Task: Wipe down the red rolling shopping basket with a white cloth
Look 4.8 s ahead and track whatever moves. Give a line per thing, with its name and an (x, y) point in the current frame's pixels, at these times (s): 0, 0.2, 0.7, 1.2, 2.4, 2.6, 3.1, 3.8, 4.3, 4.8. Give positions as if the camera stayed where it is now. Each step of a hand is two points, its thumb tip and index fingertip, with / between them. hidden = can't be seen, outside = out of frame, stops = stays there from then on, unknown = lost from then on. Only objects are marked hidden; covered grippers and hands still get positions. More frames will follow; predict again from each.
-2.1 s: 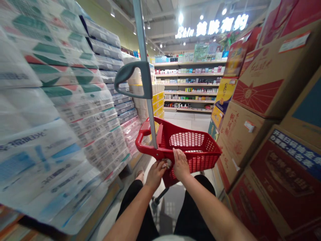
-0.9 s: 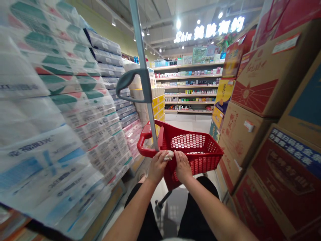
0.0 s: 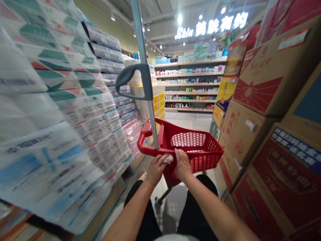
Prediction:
white cloth: (169, 159) (169, 163) (169, 165) (170, 171) (170, 178) (173, 178) (172, 178) (179, 159) (175, 153) (184, 156)
left hand: (166, 164)/(170, 161) (168, 166)/(171, 163) (168, 168)/(170, 167) (169, 173)/(172, 173) (165, 182)/(170, 183) (166, 184)/(173, 180) (167, 184)/(176, 177) (168, 163)/(171, 154) (167, 153)/(168, 147) (164, 155)/(165, 149)

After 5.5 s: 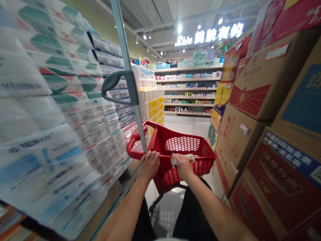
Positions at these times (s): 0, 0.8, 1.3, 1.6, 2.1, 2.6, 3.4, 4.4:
red rolling shopping basket: (173, 152) (170, 152) (168, 152) (167, 152) (167, 152) (167, 153) (166, 153) (168, 151)
white cloth: (181, 159) (181, 160) (180, 160) (179, 160) (174, 161) (171, 160) (171, 162) (182, 157)
left hand: (158, 159)/(159, 153) (156, 159)/(156, 154) (154, 160)/(155, 155) (153, 161)/(154, 156) (153, 161)/(155, 156) (154, 161)/(155, 157) (153, 163)/(155, 158) (158, 159)/(159, 154)
right hand: (180, 164)/(172, 155) (177, 164)/(171, 155) (175, 164)/(169, 155) (174, 165)/(169, 155) (167, 166)/(161, 156) (163, 165)/(158, 155) (167, 168)/(160, 157) (179, 164)/(173, 154)

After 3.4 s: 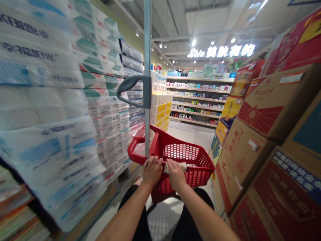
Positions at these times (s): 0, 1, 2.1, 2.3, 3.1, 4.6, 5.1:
white cloth: (178, 167) (187, 163) (181, 166) (192, 167) (181, 166) (185, 167) (186, 167)
right hand: (173, 172)/(167, 160) (184, 171)/(179, 159) (181, 169)/(174, 161) (191, 172)/(184, 162) (179, 170)/(173, 161) (182, 170)/(177, 163) (183, 173)/(177, 162)

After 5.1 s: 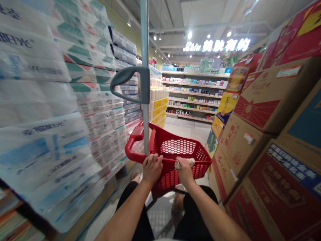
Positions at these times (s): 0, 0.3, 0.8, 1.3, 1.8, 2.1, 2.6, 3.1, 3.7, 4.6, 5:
white cloth: (185, 163) (185, 163) (185, 164) (185, 163) (179, 164) (176, 167) (171, 178) (170, 179) (175, 168) stops
left hand: (161, 161)/(162, 157) (160, 162)/(162, 157) (160, 162)/(162, 157) (160, 163)/(162, 157) (160, 164)/(161, 158) (160, 164)/(161, 159) (160, 164)/(162, 158) (160, 164)/(162, 158) (160, 164)/(162, 158) (160, 165)/(161, 158) (166, 173)/(170, 165)
right hand: (182, 168)/(175, 158) (181, 168)/(175, 158) (182, 168)/(176, 159) (181, 167)/(176, 159) (175, 168)/(168, 159) (173, 173)/(167, 164) (172, 183)/(164, 177) (171, 178)/(165, 175) (180, 168)/(175, 160) (177, 162)/(173, 161) (178, 160)/(174, 160)

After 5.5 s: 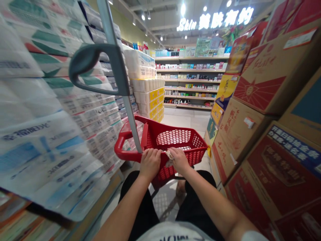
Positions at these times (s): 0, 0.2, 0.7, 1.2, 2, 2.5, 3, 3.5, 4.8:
red rolling shopping basket: (164, 146) (162, 146) (163, 146) (165, 141) (167, 143) (170, 133) (173, 134) (172, 142) (167, 146)
white cloth: (170, 156) (173, 153) (173, 157) (166, 152) (170, 154) (168, 141) (168, 142) (169, 152) (160, 154)
left hand: (159, 156)/(162, 151) (161, 156)/(163, 150) (162, 158)/(164, 152) (161, 152)/(163, 148) (164, 151)/(165, 148) (163, 139)/(164, 137) (164, 138)/(164, 137) (163, 148)/(164, 145) (156, 152)/(158, 149)
right hand: (172, 157)/(167, 150) (174, 154)/(170, 149) (174, 154)/(170, 153) (168, 151)/(164, 149) (171, 154)/(169, 149) (171, 141)/(169, 137) (171, 142)/(168, 137) (173, 151)/(169, 146) (166, 157)/(159, 152)

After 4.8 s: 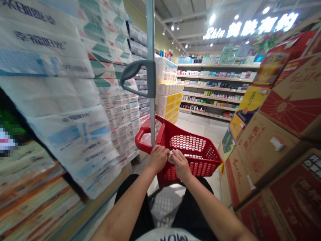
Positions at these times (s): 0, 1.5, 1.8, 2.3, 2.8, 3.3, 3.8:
white cloth: (171, 157) (168, 164) (169, 162) (170, 168) (169, 163) (169, 166) (170, 169)
right hand: (176, 161)/(170, 154) (172, 166)/(168, 165) (172, 166)/(169, 165) (174, 169)/(171, 168) (171, 166)/(168, 166) (173, 169)/(170, 168) (173, 170)/(170, 169)

